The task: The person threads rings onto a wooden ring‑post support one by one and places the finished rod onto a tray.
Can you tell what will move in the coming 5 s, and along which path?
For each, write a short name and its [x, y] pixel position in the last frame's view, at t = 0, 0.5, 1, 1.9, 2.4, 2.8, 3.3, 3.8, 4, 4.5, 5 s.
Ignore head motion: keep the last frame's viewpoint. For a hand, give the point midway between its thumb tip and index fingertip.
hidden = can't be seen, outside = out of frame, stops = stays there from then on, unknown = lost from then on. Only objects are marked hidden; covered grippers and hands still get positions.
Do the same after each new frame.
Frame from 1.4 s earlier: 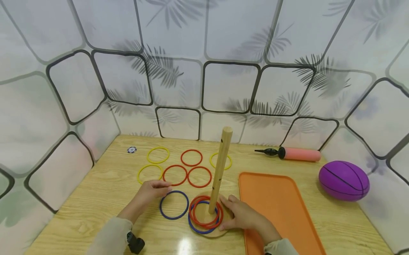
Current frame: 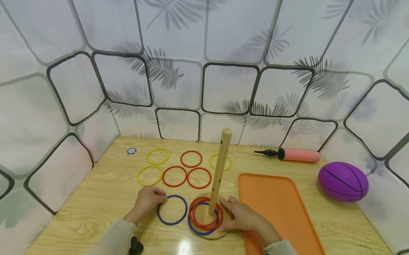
blue plastic ring: [172, 210] [169, 211] [165, 208] [176, 185] [190, 165] [190, 152] [202, 137] [218, 142] [220, 146] [220, 162] [216, 187]
left hand: [166, 197] [163, 198] [158, 195] [169, 169] [184, 147] [183, 133] [194, 119] [209, 122] [212, 127] [213, 143] [211, 166]

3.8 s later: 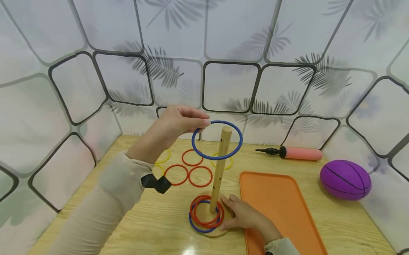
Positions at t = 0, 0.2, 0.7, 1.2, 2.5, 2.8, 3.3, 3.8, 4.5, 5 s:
blue plastic ring: [217, 140] [220, 145] [220, 160] [217, 185] [203, 210] [203, 211] stops
left hand: [209, 120] [212, 125] [213, 142] [211, 164] [200, 190] [201, 192] [198, 190] [177, 179] [146, 173] [152, 180]

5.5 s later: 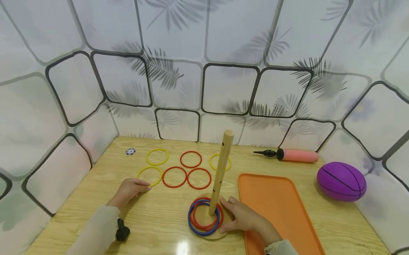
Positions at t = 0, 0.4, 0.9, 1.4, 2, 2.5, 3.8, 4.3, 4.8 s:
yellow plastic ring: [150, 176] [146, 177] [138, 178] [151, 179] [169, 167] [184, 152] [222, 147] [219, 170] [213, 194]
left hand: [151, 186] [148, 185] [138, 180] [145, 167] [162, 152] [178, 138] [213, 132] [210, 156] [206, 178]

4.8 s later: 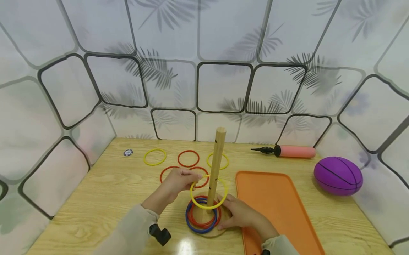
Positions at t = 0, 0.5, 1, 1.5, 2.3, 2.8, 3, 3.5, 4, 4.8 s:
yellow plastic ring: [208, 192] [202, 209] [201, 211] stops
left hand: [202, 176] [197, 193] [197, 195] [194, 193] [179, 183] [176, 183] [176, 185] [175, 187] [168, 183] [172, 173]

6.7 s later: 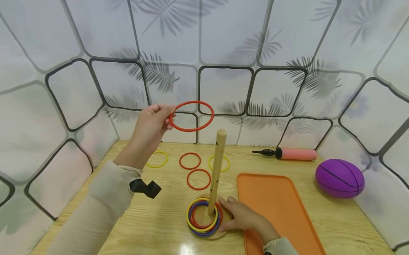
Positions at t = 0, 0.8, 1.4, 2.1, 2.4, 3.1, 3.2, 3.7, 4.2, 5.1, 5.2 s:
red plastic ring: [192, 116] [218, 138] [217, 160] [208, 191] [207, 202] [203, 210] stops
left hand: [176, 108] [201, 125] [203, 145] [197, 177] [198, 188] [194, 198] [194, 198] [191, 195] [189, 187] [194, 188] [194, 188]

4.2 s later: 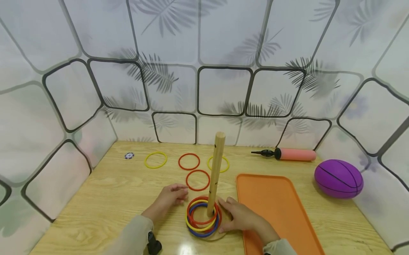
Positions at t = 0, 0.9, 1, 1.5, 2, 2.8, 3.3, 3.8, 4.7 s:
red plastic ring: [197, 180] [198, 180] [197, 180] [194, 183] [191, 181] [189, 180] [188, 159] [188, 138] [207, 131]
left hand: [188, 188] [193, 188] [193, 189] [192, 193] [190, 186] [183, 167] [178, 151] [176, 130] [193, 120]

